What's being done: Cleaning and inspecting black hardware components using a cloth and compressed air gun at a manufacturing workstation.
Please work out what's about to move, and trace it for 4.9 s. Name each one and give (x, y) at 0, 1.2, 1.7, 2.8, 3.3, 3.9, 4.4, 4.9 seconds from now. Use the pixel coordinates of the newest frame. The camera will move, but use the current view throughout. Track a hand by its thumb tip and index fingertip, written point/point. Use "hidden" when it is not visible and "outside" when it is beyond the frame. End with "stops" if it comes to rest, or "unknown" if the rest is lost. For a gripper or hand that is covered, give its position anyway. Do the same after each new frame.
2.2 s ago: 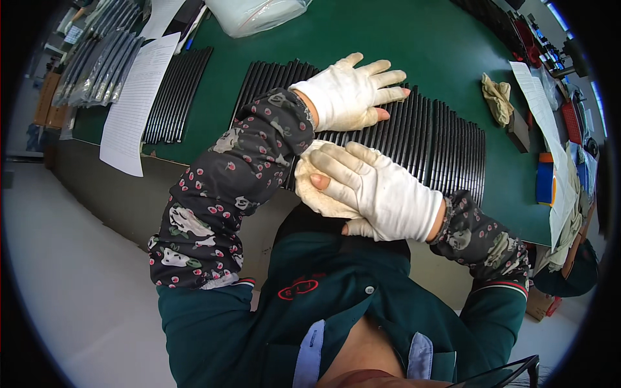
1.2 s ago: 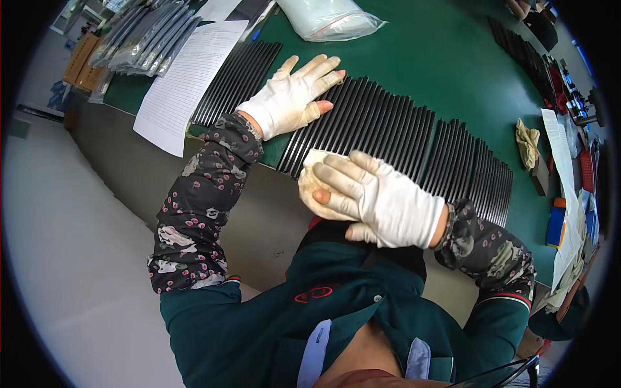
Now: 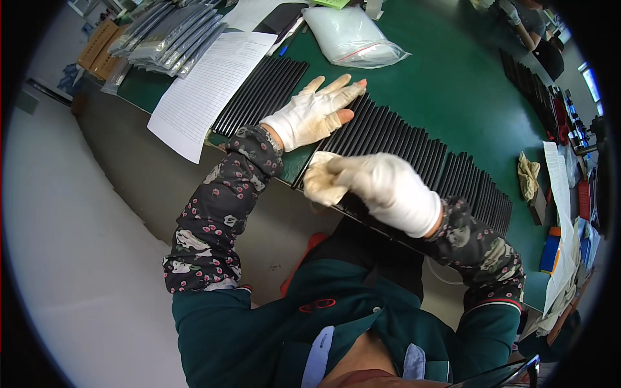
folded cream wiping cloth: (323, 179) (359, 192) (459, 202) (422, 234) (441, 246) (520, 243) (463, 255) (448, 257)
left hand: (351, 121)/(367, 81) (358, 135)/(386, 114) (369, 147)/(384, 105) (435, 180)/(462, 168) (436, 186)/(468, 173) (471, 236)/(493, 223) (476, 206)/(498, 198) (477, 207)/(497, 200)
right hand: (357, 185)/(342, 170) (381, 205)/(369, 197) (459, 225)/(452, 188) (410, 280)/(420, 233) (456, 253)/(458, 235) (524, 253)/(527, 237) (443, 301)/(462, 251) (441, 295)/(448, 252)

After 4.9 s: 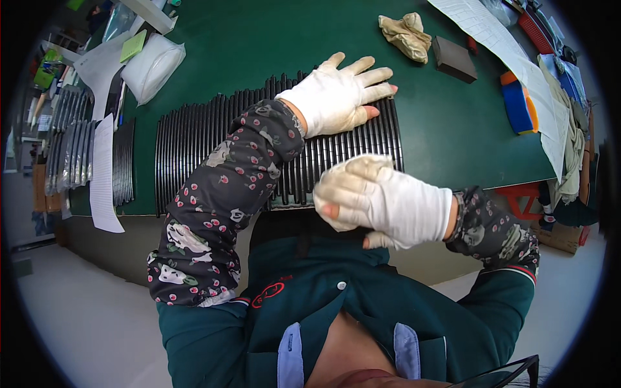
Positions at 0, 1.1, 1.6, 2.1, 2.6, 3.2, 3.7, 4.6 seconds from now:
folded cream wiping cloth: (344, 189) (388, 169) (454, 130) (461, 124) (479, 126) stops
orange compressed air gun: hidden hidden hidden hidden hidden hidden (490, 198) (453, 258)
left hand: (369, 110)/(392, 86) (370, 109)/(392, 85) (365, 106)/(386, 83) (389, 174)/(410, 122) (377, 186)/(403, 147) (343, 233)/(353, 181) (352, 241)/(371, 207) (478, 230)/(476, 236)
right hand: (364, 235)/(322, 189) (394, 193)/(376, 169) (457, 158)/(449, 131) (452, 134)/(454, 120) (448, 189)/(449, 186) (441, 147)/(434, 138) (494, 193)/(485, 191) (419, 276)/(428, 237)

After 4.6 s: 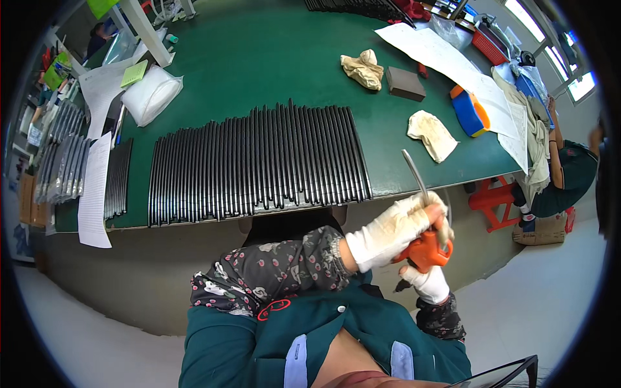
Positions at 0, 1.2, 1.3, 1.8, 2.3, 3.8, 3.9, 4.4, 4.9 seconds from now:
orange compressed air gun: (427, 248) (423, 252) (427, 249) (417, 252) (401, 255) (371, 240) (365, 241) (353, 232) (351, 229)
left hand: (439, 207)/(441, 218) (336, 122)/(351, 111) (336, 122)/(351, 111) (338, 122)/(352, 110) (341, 122)/(355, 110) (246, 134)/(257, 111) (247, 134)/(257, 111) (251, 132)/(258, 113) (227, 124)/(232, 90)
right hand: (399, 276)/(402, 243) (420, 265)/(423, 258) (419, 265)/(423, 258) (405, 274)/(415, 268) (391, 279)/(401, 269) (361, 267)/(372, 253) (358, 269)/(369, 253) (345, 259)/(355, 245) (342, 259)/(350, 244)

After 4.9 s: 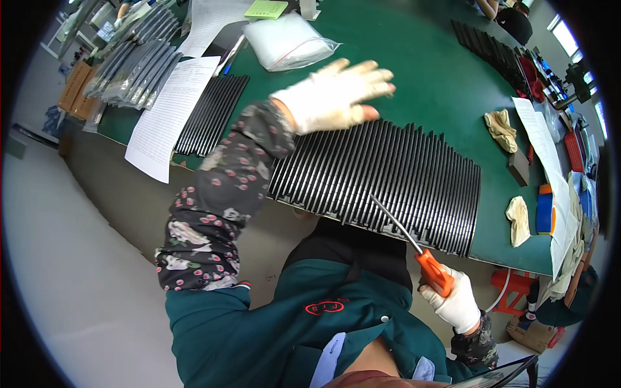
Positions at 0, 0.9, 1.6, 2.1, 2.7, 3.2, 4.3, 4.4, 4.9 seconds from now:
orange compressed air gun: (433, 271) (416, 247) (399, 222) (387, 233) (424, 220) (438, 225) (452, 230) (454, 233) (453, 212)
left hand: (372, 122)/(388, 89) (313, 124)/(332, 105) (316, 126)/(334, 106) (319, 125)/(337, 105) (315, 126)/(333, 106) (309, 127)/(329, 103) (309, 128)/(325, 101) (316, 139)/(328, 103) (331, 251)/(378, 214)
right hand: (415, 294)/(424, 282) (404, 269)/(418, 260) (391, 253)/(406, 239) (372, 269)/(390, 257) (409, 249)/(419, 242) (421, 255)/(430, 247) (441, 257)/(448, 248) (442, 258)/(449, 249) (446, 238)/(455, 233)

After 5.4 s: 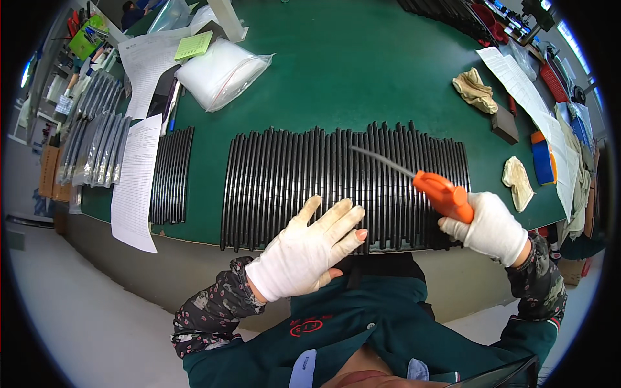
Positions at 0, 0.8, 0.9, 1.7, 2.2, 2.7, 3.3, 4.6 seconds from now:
orange compressed air gun: (441, 194) (472, 209) (474, 214) (470, 198) (488, 211) (481, 213) (493, 205) (501, 230)
left hand: (332, 277)/(363, 233) (350, 288)/(385, 239) (361, 288)/(397, 242) (365, 287)/(396, 246) (375, 286)/(409, 239) (397, 276)/(431, 222) (395, 277)/(429, 222) (432, 273)/(464, 236)
right hand: (443, 225)/(454, 219) (465, 241)/(474, 237) (468, 240)/(477, 237) (468, 225)/(477, 222) (479, 243)/(486, 240) (478, 239)/(484, 235) (485, 235)/(489, 232) (495, 251)/(497, 250)

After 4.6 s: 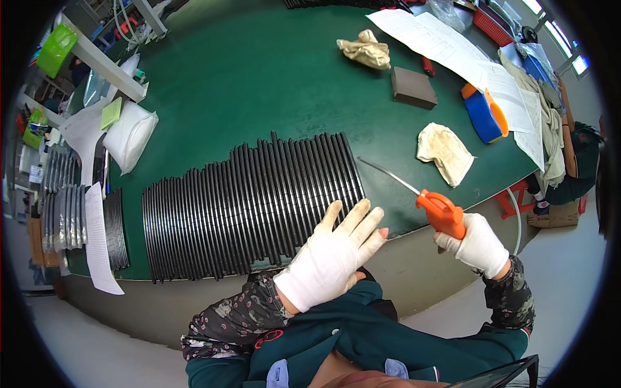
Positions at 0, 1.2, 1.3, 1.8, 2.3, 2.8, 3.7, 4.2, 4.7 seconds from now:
orange compressed air gun: (440, 211) (450, 225) (459, 229) (418, 274) (404, 281) (397, 276) (370, 284) (358, 275) (309, 281)
left hand: (357, 276)/(382, 231) (352, 276)/(383, 229) (326, 255)/(360, 206) (289, 147)/(286, 116) (291, 161)/(287, 128) (290, 163)/(289, 128) (235, 168)/(233, 141) (216, 169)/(210, 132) (185, 197)/(179, 167)
right hand: (434, 238)/(441, 234) (434, 261)/(435, 249) (438, 261)/(439, 248) (414, 296)/(420, 284) (400, 305)/(408, 291) (390, 303)/(397, 288) (365, 311)/(374, 292) (351, 306)/(358, 286) (309, 307)/(321, 289)

